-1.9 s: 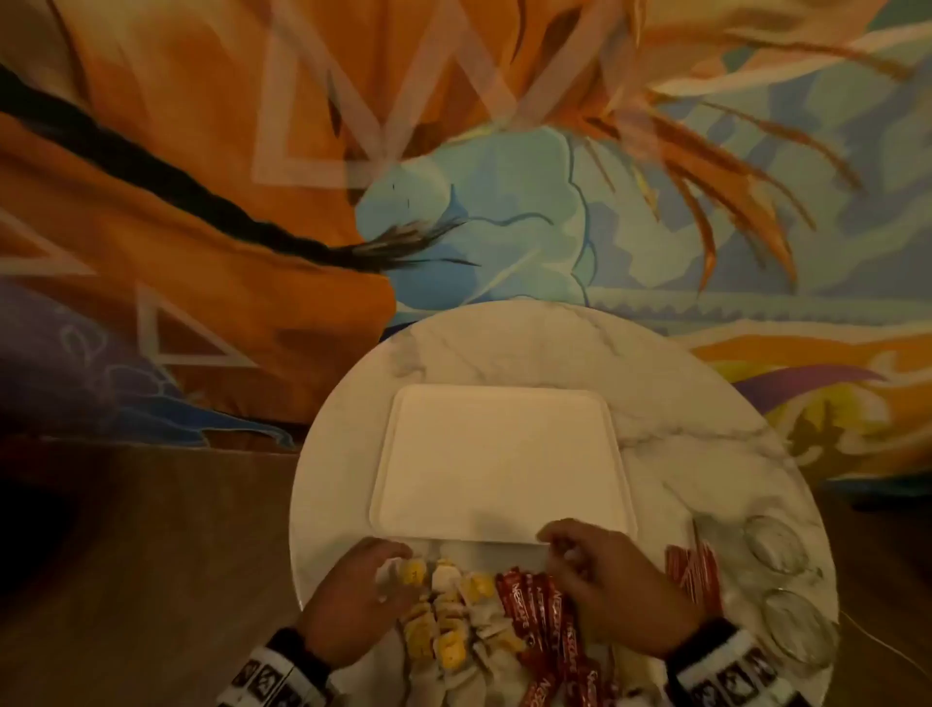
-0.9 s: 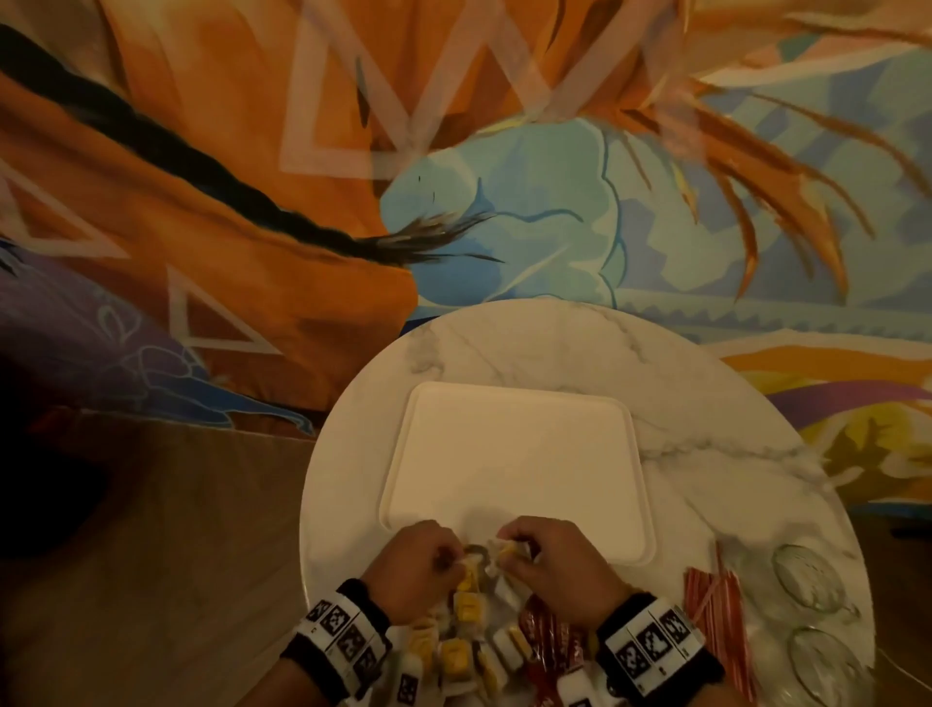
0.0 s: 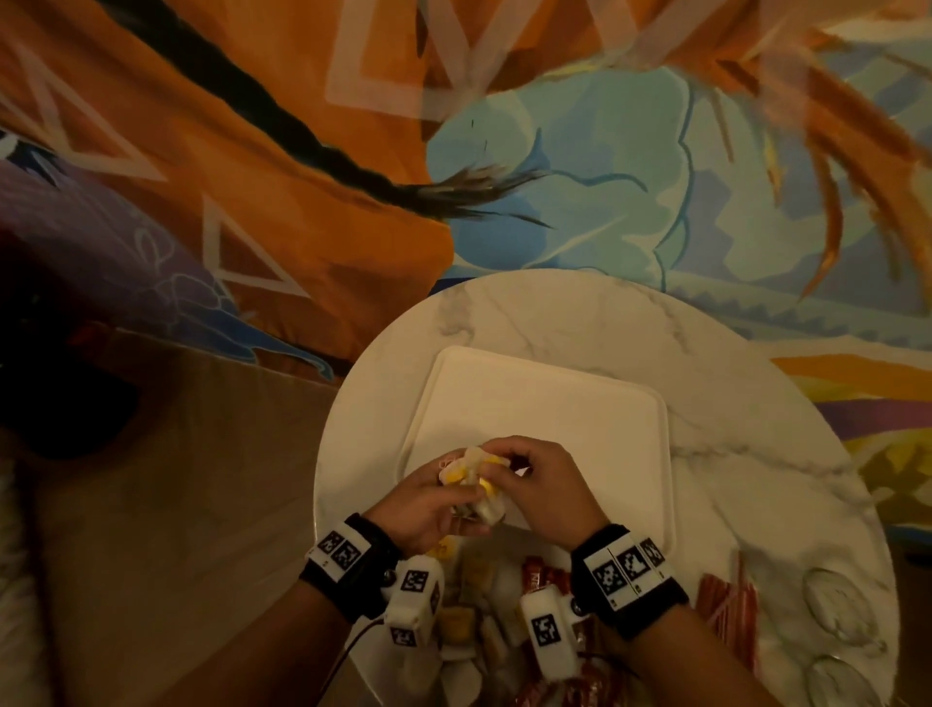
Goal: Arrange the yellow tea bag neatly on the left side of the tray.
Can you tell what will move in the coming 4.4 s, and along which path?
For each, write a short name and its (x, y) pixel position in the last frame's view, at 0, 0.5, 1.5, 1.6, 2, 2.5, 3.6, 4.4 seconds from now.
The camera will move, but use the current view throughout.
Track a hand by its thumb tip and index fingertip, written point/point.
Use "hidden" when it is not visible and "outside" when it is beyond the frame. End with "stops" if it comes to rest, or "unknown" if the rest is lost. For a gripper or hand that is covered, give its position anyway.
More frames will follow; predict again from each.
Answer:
bunch of yellow tea bags: (460, 472) (427, 430) (407, 379) (408, 378) (411, 373) (413, 367) (427, 379) (417, 377)
yellow-tagged tea bag: (491, 488) (463, 446) (467, 343) (459, 351) (455, 355) hidden hidden hidden
left hand: (485, 488)/(497, 458) (448, 443)/(455, 426) (406, 373)/(414, 370) (409, 371)/(412, 367) (416, 368)/(416, 362) (422, 360)/(424, 358) (441, 354)/(446, 359) (424, 369)/(430, 353)
right hand: (484, 466)/(479, 451) (462, 451)/(459, 455) (471, 340)/(471, 349) (460, 347)/(464, 353) (456, 351)/(461, 361) (438, 344)/(438, 351) (463, 351)/(448, 345) (482, 362)/(484, 362)

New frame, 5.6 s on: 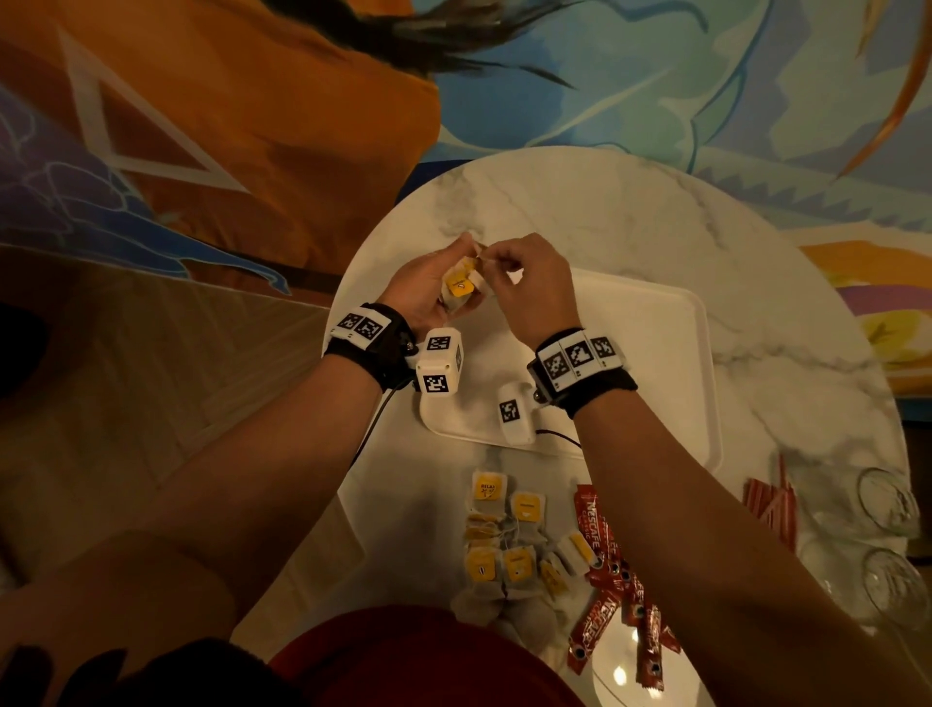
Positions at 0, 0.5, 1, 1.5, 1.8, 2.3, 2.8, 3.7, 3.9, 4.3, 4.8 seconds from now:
bunch of yellow tea bags: (460, 284) (459, 285) (449, 269) (450, 270) (449, 274) (427, 276) (406, 288) (445, 292) (453, 289) stops
yellow-tagged tea bag: hidden (489, 257) (528, 238) (513, 271) stops
yellow-tagged tea bag: hidden hidden hidden hidden (468, 250) (475, 237) (457, 292) hidden hidden hidden hidden
yellow-tagged tea bag: hidden hidden hidden hidden hidden hidden hidden hidden hidden (488, 284) (530, 253)
left hand: (471, 240)/(482, 255) (479, 254)/(485, 249) (452, 259)/(460, 247) (458, 255)/(461, 243) (464, 258)/(468, 245) (441, 242)/(446, 250) (397, 289)/(409, 262) (446, 258)/(462, 265) (450, 262)/(469, 272) (470, 292)/(474, 281) (450, 280)/(451, 274)
right hand: (488, 261)/(485, 258) (505, 250)/(501, 250) (538, 237)/(530, 246) (520, 261)/(533, 274) (491, 235)/(486, 238) (482, 238)/(482, 242) (461, 290)/(469, 292) (459, 301)/(459, 301) (476, 286)/(477, 293) (483, 293)/(481, 288) (525, 254)/(521, 258)

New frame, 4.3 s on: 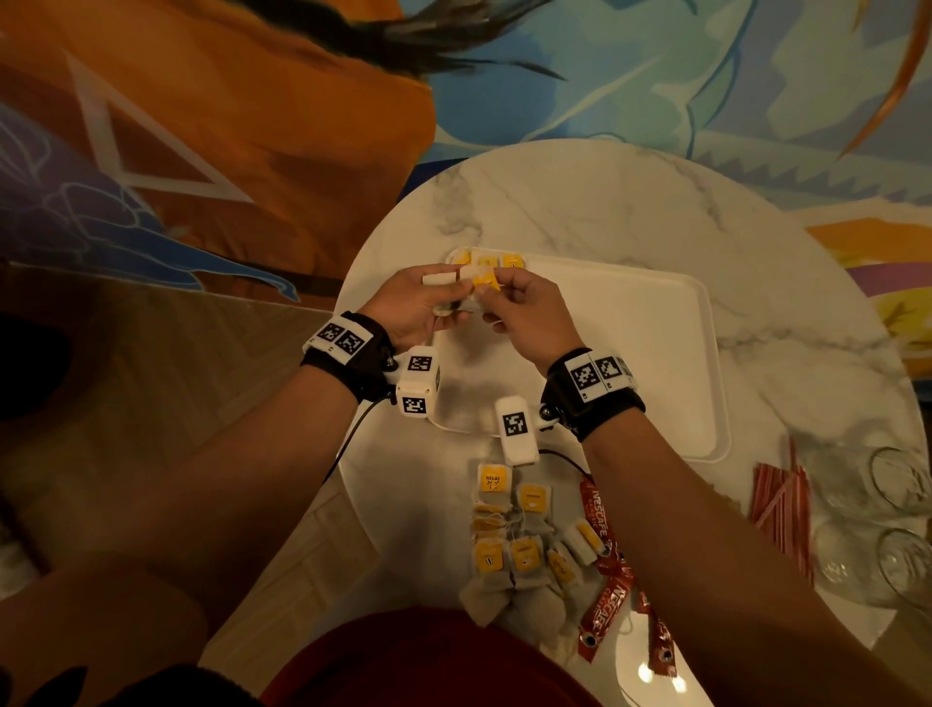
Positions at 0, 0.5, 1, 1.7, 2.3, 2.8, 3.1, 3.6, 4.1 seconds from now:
bunch of yellow tea bags: (447, 289) (450, 283) (441, 283) (446, 312) (455, 309) (463, 307) (465, 310) (454, 308) (458, 291)
yellow-tagged tea bag: (485, 278) (524, 245) (486, 287) stops
left hand: (468, 287)/(473, 276) (448, 276)/(449, 270) (449, 285)/(448, 274) (471, 299)/(471, 294) (483, 314)/(485, 300) (467, 305)/(486, 298) (477, 322)/(490, 308) (466, 276)/(475, 295) (463, 284)/(466, 276)
right hand: (481, 288)/(479, 282) (520, 246)/(516, 250) (481, 292)/(491, 293) (491, 295)/(492, 294) (519, 290)/(530, 285) (498, 275)/(494, 276) (474, 296)/(476, 298) (481, 295)/(483, 295) (475, 291)/(473, 273)

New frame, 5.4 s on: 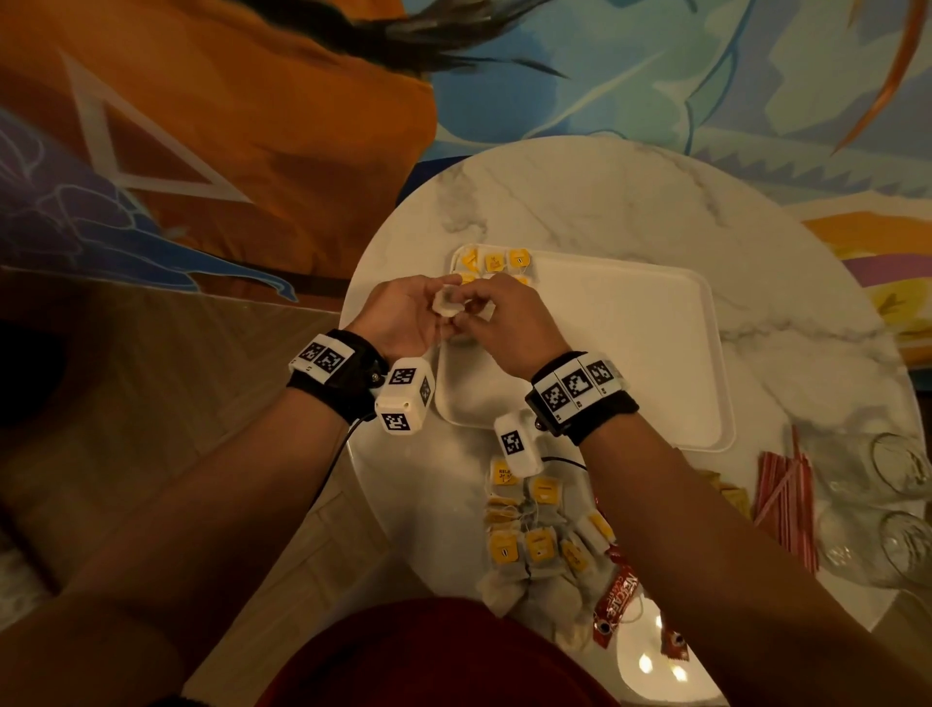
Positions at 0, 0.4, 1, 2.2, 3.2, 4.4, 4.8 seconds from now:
yellow-tagged tea bag: hidden (467, 315) (496, 288) (487, 316) stops
bunch of yellow tea bags: (523, 512) (523, 512) (523, 512) (523, 512) (534, 476) (507, 401) (496, 384)
yellow-tagged tea bag: (597, 531) (597, 531) (597, 531) (597, 531) (609, 497) hidden hidden
left hand: (448, 286)/(466, 282) (458, 287)/(464, 288) (490, 287)/(486, 282) (508, 403)/(505, 384) (554, 474)/(538, 467) (511, 394)/(514, 374) (491, 373)/(504, 360)
right hand: (459, 319)/(452, 300) (484, 302)/(479, 307) (502, 287)/(497, 287) (521, 341)/(526, 340) (602, 493)/(601, 488) (560, 422)/(557, 399) (509, 417)/(503, 402)

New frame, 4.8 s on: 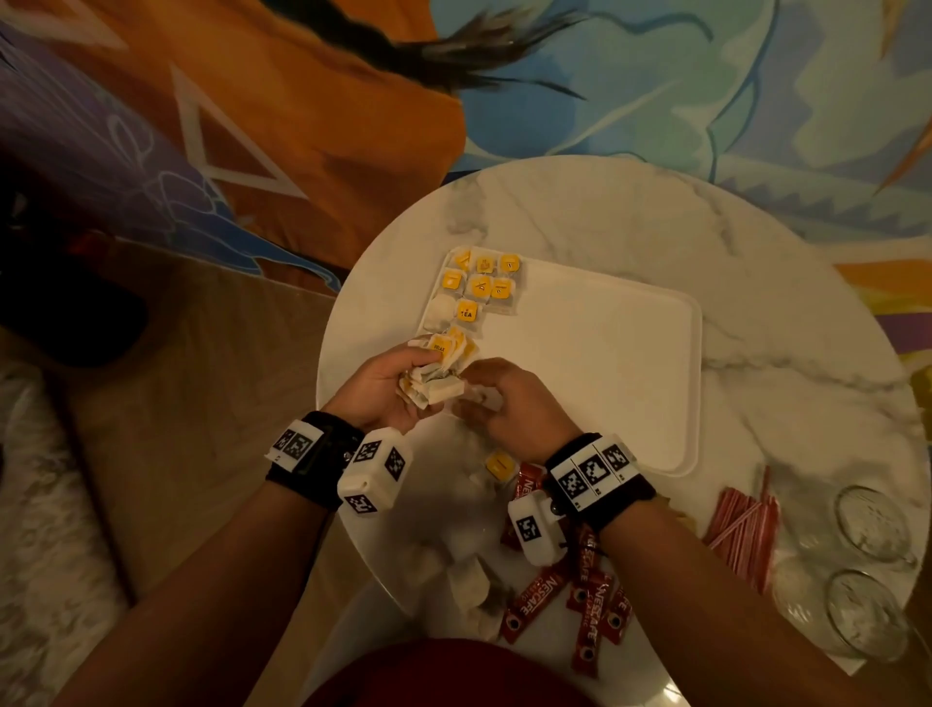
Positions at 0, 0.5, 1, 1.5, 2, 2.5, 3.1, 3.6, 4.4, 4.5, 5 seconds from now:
bunch of yellow tea bags: (438, 366) (426, 350) (444, 338) (435, 319) (415, 315) (425, 319) (377, 309) (384, 322) (398, 332) (399, 334) (412, 336)
yellow-tagged tea bag: hidden (543, 313) (471, 328) (473, 340) (494, 311) hidden hidden hidden hidden (493, 307) (493, 307)
yellow-tagged tea bag: hidden hidden hidden hidden hidden (452, 301) (443, 302) (431, 324) hidden hidden hidden
yellow-tagged tea bag: hidden hidden hidden hidden hidden hidden hidden hidden (463, 316) (457, 336) (460, 329)
left hand: (434, 354)/(452, 346) (431, 343)/(436, 323) (467, 334)/(466, 319) (455, 327)/(455, 308) (423, 307)/(433, 303) (434, 310)/(446, 303) (382, 300)/(387, 293) (391, 325)/(398, 314) (408, 327)/(410, 310) (408, 331)/(411, 317) (421, 331)/(432, 322)
right hand: (454, 402)/(455, 389) (527, 309)/(539, 315) (465, 349)/(459, 324) (479, 340)/(475, 341) (494, 310)/(501, 313) (480, 286)/(475, 296) (456, 297)/(456, 302) (434, 315)/(444, 311) (472, 307)/(474, 318) (462, 327)/(467, 337) (463, 318)/(479, 326)

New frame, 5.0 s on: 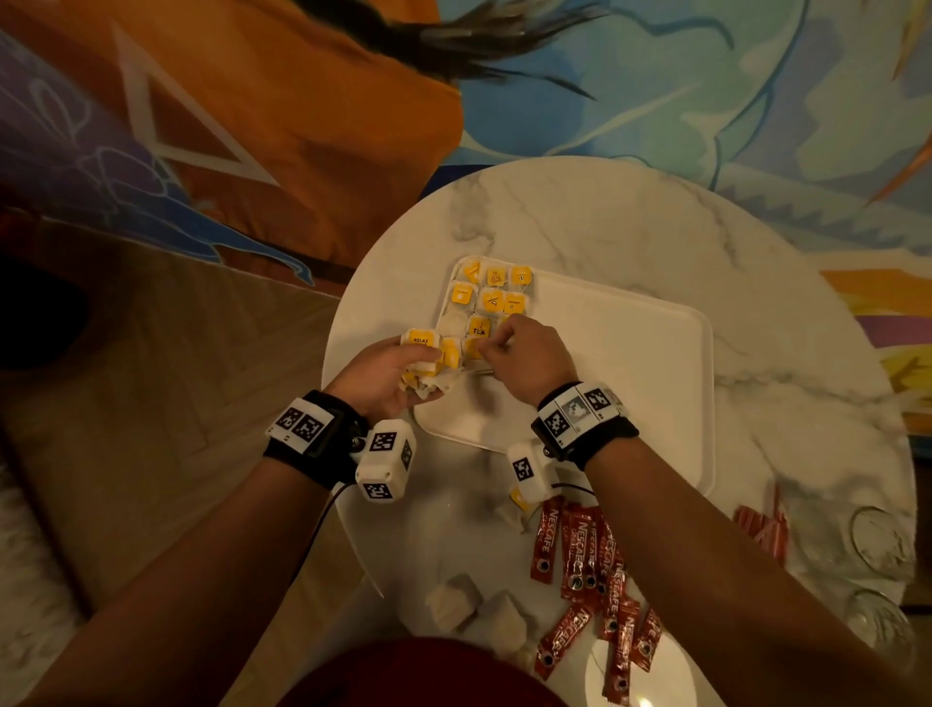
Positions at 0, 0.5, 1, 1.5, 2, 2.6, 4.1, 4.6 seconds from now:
bunch of yellow tea bags: (427, 360) (447, 364) (469, 392) (444, 382) (439, 363) (442, 369) (460, 406) (437, 361)
yellow-tagged tea bag: hidden (474, 375) (502, 376) (546, 337) (505, 352) hidden (509, 350) (509, 350)
yellow-tagged tea bag: hidden hidden hidden hidden hidden (481, 358) (492, 385) (472, 370)
left hand: (437, 355)/(447, 344) (463, 365)/(476, 345) (496, 377)/(498, 371) (462, 377)/(461, 382) (459, 360)/(454, 365) (463, 356)/(477, 349) (487, 343)/(511, 369) (468, 367)/(466, 374)
right hand: (478, 338)/(496, 347) (487, 375)/(491, 372) (513, 384)/(518, 391) (549, 341)/(552, 345) (505, 352)/(518, 347) (484, 365)/(480, 354) (505, 373)/(508, 374) (489, 359)/(494, 365)

